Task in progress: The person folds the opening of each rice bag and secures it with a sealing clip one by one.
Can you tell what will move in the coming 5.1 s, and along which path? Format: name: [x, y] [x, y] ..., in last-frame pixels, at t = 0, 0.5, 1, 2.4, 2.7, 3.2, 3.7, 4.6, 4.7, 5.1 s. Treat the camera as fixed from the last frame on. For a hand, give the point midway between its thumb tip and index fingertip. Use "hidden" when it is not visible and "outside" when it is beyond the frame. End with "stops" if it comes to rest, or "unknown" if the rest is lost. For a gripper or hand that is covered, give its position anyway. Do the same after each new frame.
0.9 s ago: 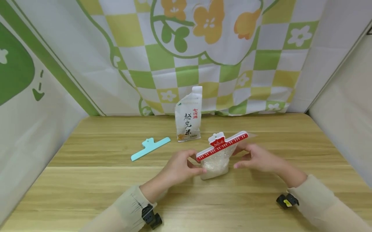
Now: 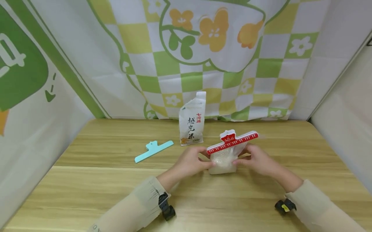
clear plastic bag of rice: [224, 159] [234, 151] [242, 145] [247, 137] stops
red and white sealing clip: [232, 142] [242, 134] [252, 128] [252, 122] stops
left hand: [208, 159] [218, 151] [226, 145] [224, 134] [209, 139] [177, 116] [173, 109] [177, 112] stops
right hand: [227, 157] [236, 149] [244, 143] [259, 134] [269, 135] [256, 124] [227, 109] [195, 102] [194, 102] [192, 104]

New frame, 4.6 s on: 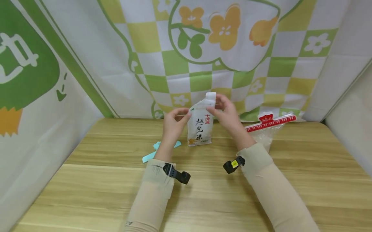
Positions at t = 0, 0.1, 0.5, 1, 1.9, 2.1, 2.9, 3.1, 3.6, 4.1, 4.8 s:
white printed rice bag: [201, 122] [201, 123] [201, 125] [201, 127] [213, 143] [213, 145] stops
left hand: [185, 112] [185, 112] [185, 113] [186, 117] [195, 130] [196, 132] [196, 130] [197, 131] [200, 133] [201, 134] [203, 134]
right hand: [203, 102] [202, 102] [200, 104] [202, 108] [213, 120] [214, 123] [215, 122] [215, 122] [215, 122] stops

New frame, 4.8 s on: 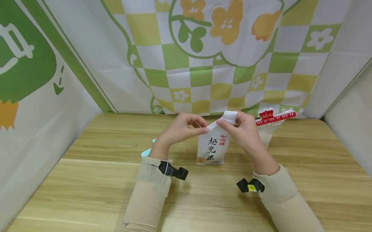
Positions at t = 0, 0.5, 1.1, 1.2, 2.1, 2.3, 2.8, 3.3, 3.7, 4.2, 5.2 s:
turquoise sealing clip: [147, 152] [147, 152] [147, 152] [147, 152] [147, 152] [147, 152] [147, 152] [147, 152] [162, 146] [162, 146] [164, 150]
left hand: [203, 130] [204, 130] [203, 130] [202, 130] [194, 130] [185, 131] [164, 132] [159, 134] [157, 136] [156, 138] [158, 142]

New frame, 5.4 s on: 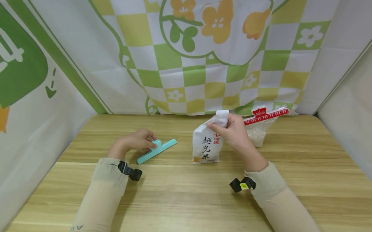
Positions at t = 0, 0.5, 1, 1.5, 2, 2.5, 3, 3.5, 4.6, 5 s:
turquoise sealing clip: [157, 150] [166, 145] [172, 140] [174, 140] [176, 139] [182, 138] [185, 138] [190, 137] [196, 136] [199, 135]
left hand: [153, 143] [160, 138] [165, 135] [166, 134] [169, 134] [173, 133] [175, 132] [179, 132] [182, 129] [184, 128]

